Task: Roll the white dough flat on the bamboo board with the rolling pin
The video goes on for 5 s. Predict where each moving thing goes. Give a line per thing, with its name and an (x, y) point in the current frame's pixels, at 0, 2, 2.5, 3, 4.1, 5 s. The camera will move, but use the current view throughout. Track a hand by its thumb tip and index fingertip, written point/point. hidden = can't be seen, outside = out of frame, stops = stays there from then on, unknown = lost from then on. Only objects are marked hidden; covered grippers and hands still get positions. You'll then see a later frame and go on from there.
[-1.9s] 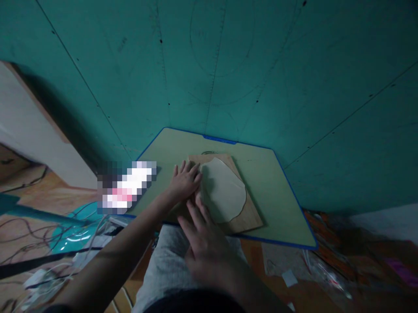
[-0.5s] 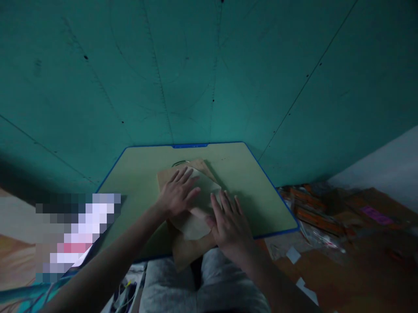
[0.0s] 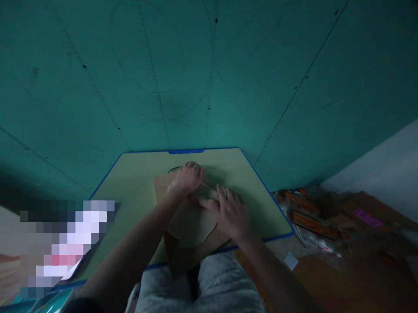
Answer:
wooden rolling pin: (199, 199) (200, 198) (201, 200) (201, 202) (199, 200) (201, 216)
white dough sheet: (194, 215) (196, 212) (200, 208) (203, 204) (195, 209) (190, 206)
left hand: (203, 169)/(200, 173) (197, 186)/(190, 181) (195, 177)/(189, 176) (205, 208)/(190, 196) (199, 203)/(189, 192) (204, 244)/(190, 211)
right hand: (209, 201)/(215, 187) (211, 185)/(211, 177) unknown

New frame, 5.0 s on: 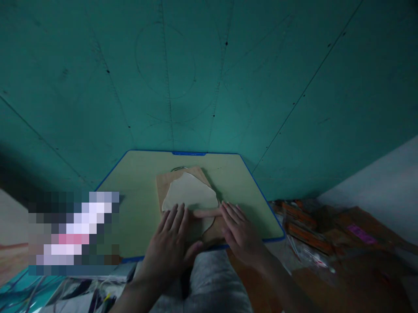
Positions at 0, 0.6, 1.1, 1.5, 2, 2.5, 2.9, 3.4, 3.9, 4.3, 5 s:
wooden rolling pin: (199, 213) (200, 216) (198, 217) (199, 214) (199, 226) (195, 226) (192, 225) (185, 230) (181, 226) (173, 225) (169, 222)
left hand: (200, 239)/(190, 207) (198, 246)/(189, 217) (194, 239)/(187, 214) (190, 230)/(186, 208) (184, 238)/(183, 216) (180, 236)/(183, 211) (177, 226)/(184, 209) (180, 221)/(185, 213) (180, 215)/(187, 211) (169, 209)/(176, 207) (139, 210)/(144, 205)
right hand: (223, 224)/(217, 204) (224, 233)/(220, 209) (221, 234)/(218, 212) (218, 227)/(216, 207) (217, 244)/(217, 219) (218, 246)/(212, 222) (201, 268)/(201, 224) (197, 274)/(187, 235) (200, 272)/(185, 233) (181, 292)/(166, 243) (150, 284)/(149, 248)

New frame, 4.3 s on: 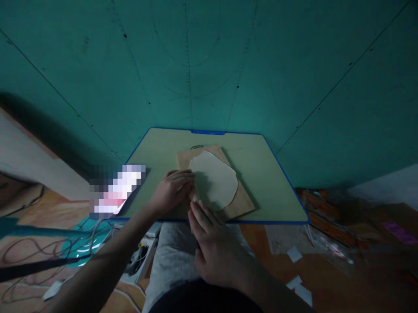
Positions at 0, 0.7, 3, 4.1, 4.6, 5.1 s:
wooden rolling pin: (195, 198) (191, 194) (186, 186) (200, 189) (193, 183) (195, 176)
left hand: (191, 184)/(197, 182) (165, 182)/(168, 178) (179, 178)/(177, 171) (202, 199)/(191, 180) (197, 187)/(185, 173) (194, 168)/(185, 159)
right hand: (203, 253)/(189, 212) (178, 242)/(175, 214) (194, 178)/(191, 163) (211, 189)/(207, 174) (203, 176)/(203, 163) (203, 165)/(203, 158)

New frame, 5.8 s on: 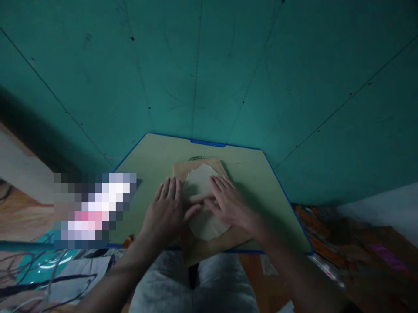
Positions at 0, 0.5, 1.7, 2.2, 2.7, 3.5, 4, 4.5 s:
wooden rolling pin: (195, 199) (195, 208) (226, 180) (232, 191) (214, 193) (214, 191) (193, 190) (192, 198)
right hand: (204, 204)/(208, 181) (205, 203)/(204, 181) (242, 201)/(237, 194) (251, 210)/(245, 205) (230, 206)/(225, 201) (218, 195)/(217, 193) (203, 175)/(202, 177) (204, 182)/(205, 168)

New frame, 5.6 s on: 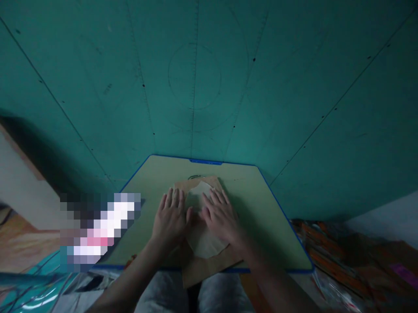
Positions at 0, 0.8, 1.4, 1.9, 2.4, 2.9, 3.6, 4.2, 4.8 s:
wooden rolling pin: (195, 215) (195, 217) (207, 211) (170, 188) (170, 185) (174, 183) (161, 191) (155, 196) (152, 196)
white dough sheet: (206, 220) (204, 218) (208, 216) (198, 216) (198, 216) (204, 216) (204, 212) (203, 215) (203, 217)
bamboo cutting board: (206, 228) (206, 228) (206, 228) (199, 224) (198, 222) (203, 223) stops
left hand: (190, 198)/(183, 185) (196, 206)/(185, 190) (186, 216)/(187, 209) (166, 209)/(162, 211) (170, 204)/(168, 209) (174, 200)/(172, 204) (158, 211)/(155, 213) (152, 217)/(148, 223) (149, 217)/(146, 220)
right hand: (202, 198)/(202, 186) (201, 202)/(202, 185) (236, 209)/(236, 192) (213, 231)/(212, 210) (202, 227)/(202, 211) (198, 238)/(197, 216) (179, 252)/(181, 224) (192, 232)/(190, 213) (189, 200)/(192, 186)

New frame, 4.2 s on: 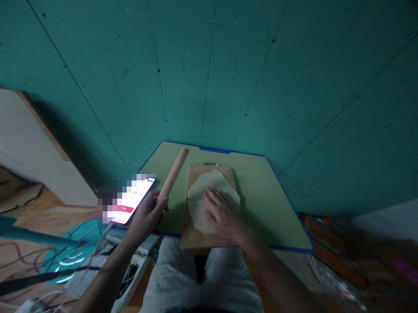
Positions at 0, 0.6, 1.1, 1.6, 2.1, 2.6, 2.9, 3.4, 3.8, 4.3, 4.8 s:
wooden rolling pin: (171, 179) (167, 179) (166, 178) (167, 178) (167, 178) (167, 180) (183, 189) (211, 230) (219, 217) (225, 203) (226, 191)
left hand: (169, 197)/(164, 203) (166, 197)/(162, 201) (166, 199)/(162, 202) (165, 201)/(162, 201) (165, 201)/(162, 200) (166, 201)/(163, 200) (175, 212)/(172, 211) (200, 238)/(204, 235) (209, 225)/(213, 221) (219, 213)/(225, 199) (215, 207)/(217, 200)
right hand: (202, 214)/(200, 198) (199, 187)/(202, 174) (217, 200)/(217, 186) (189, 206)/(196, 188) (198, 198)/(202, 181) (191, 234)/(194, 205) (214, 230)/(205, 215) (234, 211)/(228, 204) (239, 198)/(233, 193) (232, 181)/(227, 175) (234, 161)/(227, 158)

